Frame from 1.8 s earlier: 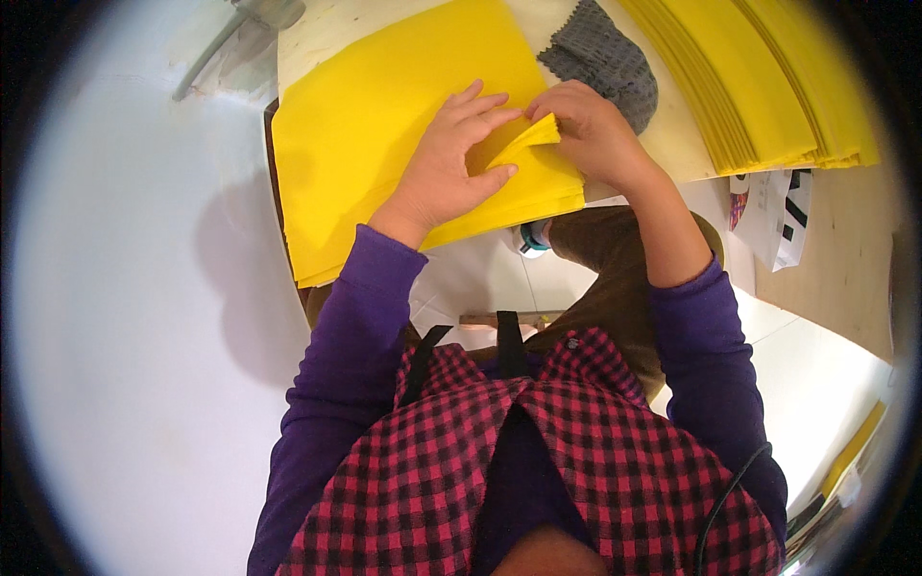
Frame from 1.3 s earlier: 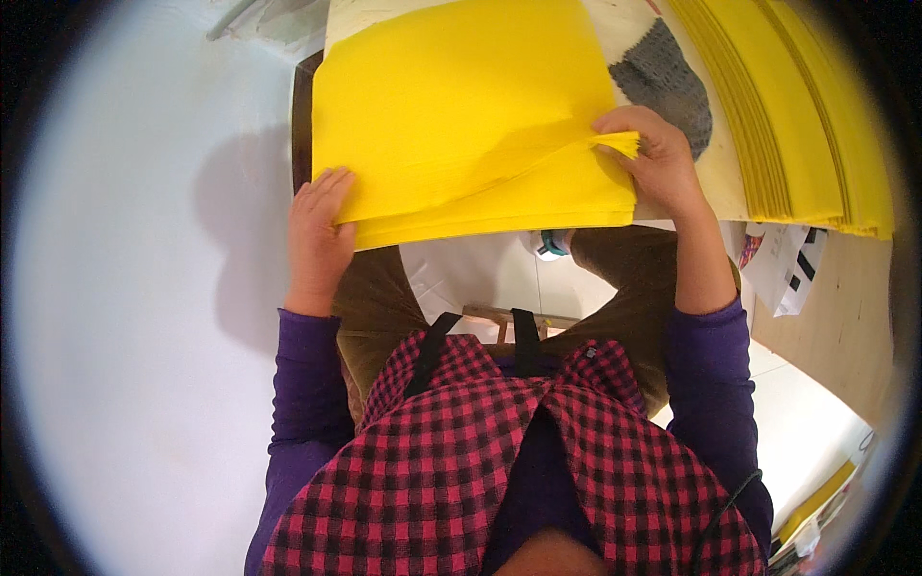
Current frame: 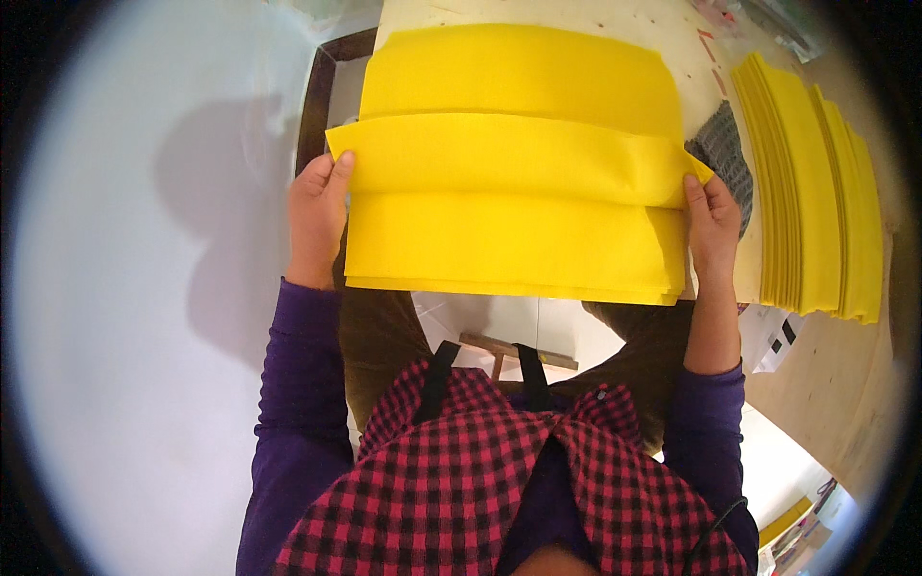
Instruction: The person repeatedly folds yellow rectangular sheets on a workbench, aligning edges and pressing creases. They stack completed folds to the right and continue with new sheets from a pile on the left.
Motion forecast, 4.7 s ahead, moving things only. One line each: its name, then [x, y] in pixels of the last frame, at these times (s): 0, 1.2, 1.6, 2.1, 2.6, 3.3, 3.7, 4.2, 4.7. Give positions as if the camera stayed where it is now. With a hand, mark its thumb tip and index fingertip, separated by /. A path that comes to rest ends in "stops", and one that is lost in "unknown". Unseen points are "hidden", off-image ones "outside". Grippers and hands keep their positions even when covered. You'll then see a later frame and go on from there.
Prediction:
bunch of yellow sheets: [519, 118] [517, 126] [511, 144] [508, 147] [514, 138] [512, 125] [515, 115] stops
left hand: [348, 157]/[358, 167] [364, 200]/[361, 181] [371, 219]/[368, 196] [371, 219]/[372, 199] [366, 199]/[368, 180] [360, 192]/[364, 171] [361, 163]/[372, 159] [364, 162]/[373, 159] [376, 190]/[375, 163]
right hand: [687, 174]/[680, 169] [684, 197]/[683, 186] [671, 230]/[676, 208] [672, 236]/[676, 212] [683, 206]/[680, 197] [685, 194]/[680, 185] [685, 182]/[678, 173] [678, 178]/[671, 170] [677, 179]/[671, 170]

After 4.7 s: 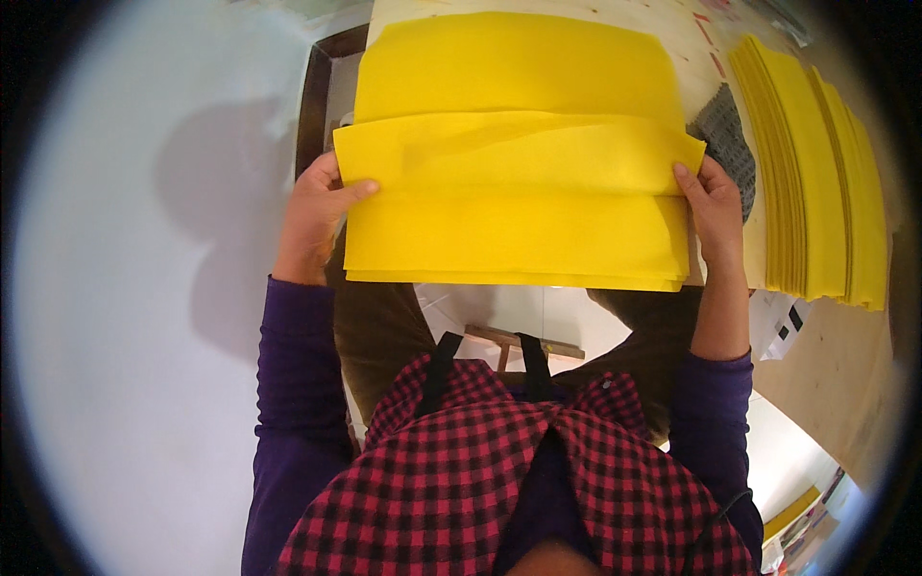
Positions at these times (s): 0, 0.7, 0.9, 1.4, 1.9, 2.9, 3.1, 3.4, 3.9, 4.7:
left hand: [374, 182]/[372, 156] [384, 185]/[380, 158] [384, 184]/[382, 157] [367, 154]/[377, 154] [337, 140]/[371, 152] [365, 182]/[372, 160] [360, 184]/[366, 164] [360, 189]/[362, 175] [358, 160]/[365, 147] [359, 140]/[362, 140]
right hand: [678, 162]/[672, 154] [668, 176]/[664, 124] [608, 192]/[593, 135] [565, 259]/[553, 222] [570, 285]/[574, 220] [658, 168]/[693, 112] [668, 193]/[706, 139] [666, 212]/[686, 165] [670, 164]/[669, 160] [674, 157]/[678, 159]

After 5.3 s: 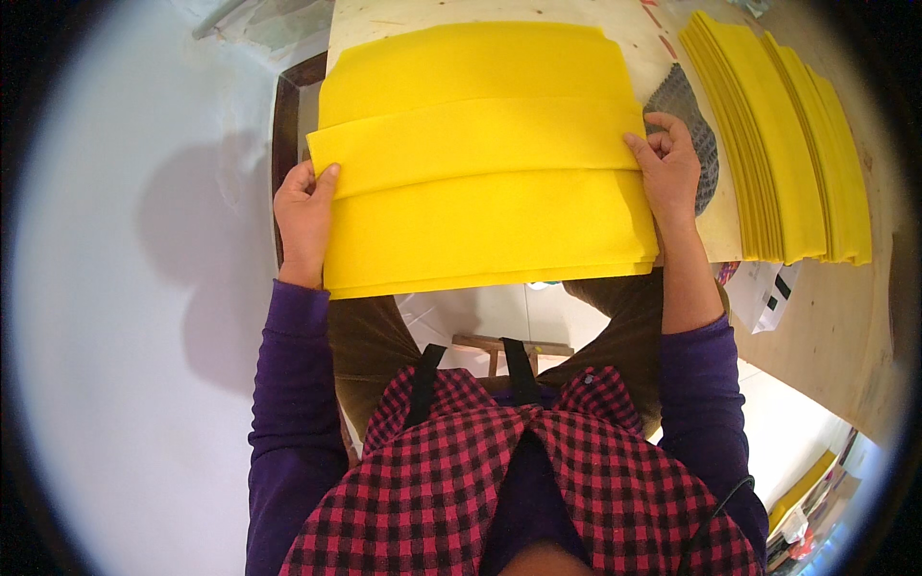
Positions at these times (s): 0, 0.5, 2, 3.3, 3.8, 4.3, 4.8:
bunch of yellow sheets: [478, 98] [473, 102] [477, 118] [473, 117] [480, 105] [480, 112] [470, 110]
left hand: [332, 166]/[336, 162] [339, 166]/[336, 165] [328, 185]/[331, 178] [341, 189]/[321, 165] [340, 185]/[319, 159] [345, 185]/[322, 154] [609, 181]/[576, 127]
right hand: [626, 136]/[645, 120] [628, 134]/[647, 120] [633, 161]/[654, 140] [646, 149]/[664, 129] [361, 190]/[385, 126] [560, 169]/[605, 128] [566, 173]/[602, 127]

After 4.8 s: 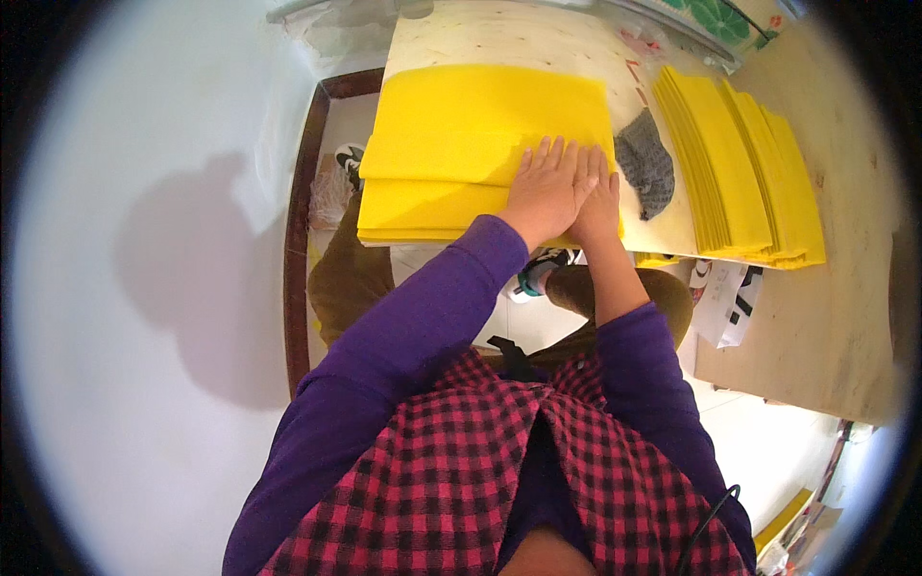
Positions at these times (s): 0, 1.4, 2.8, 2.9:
left hand: [587, 179]/[566, 143] [418, 159]/[384, 136] [351, 154]/[360, 156] [353, 150]/[361, 152]

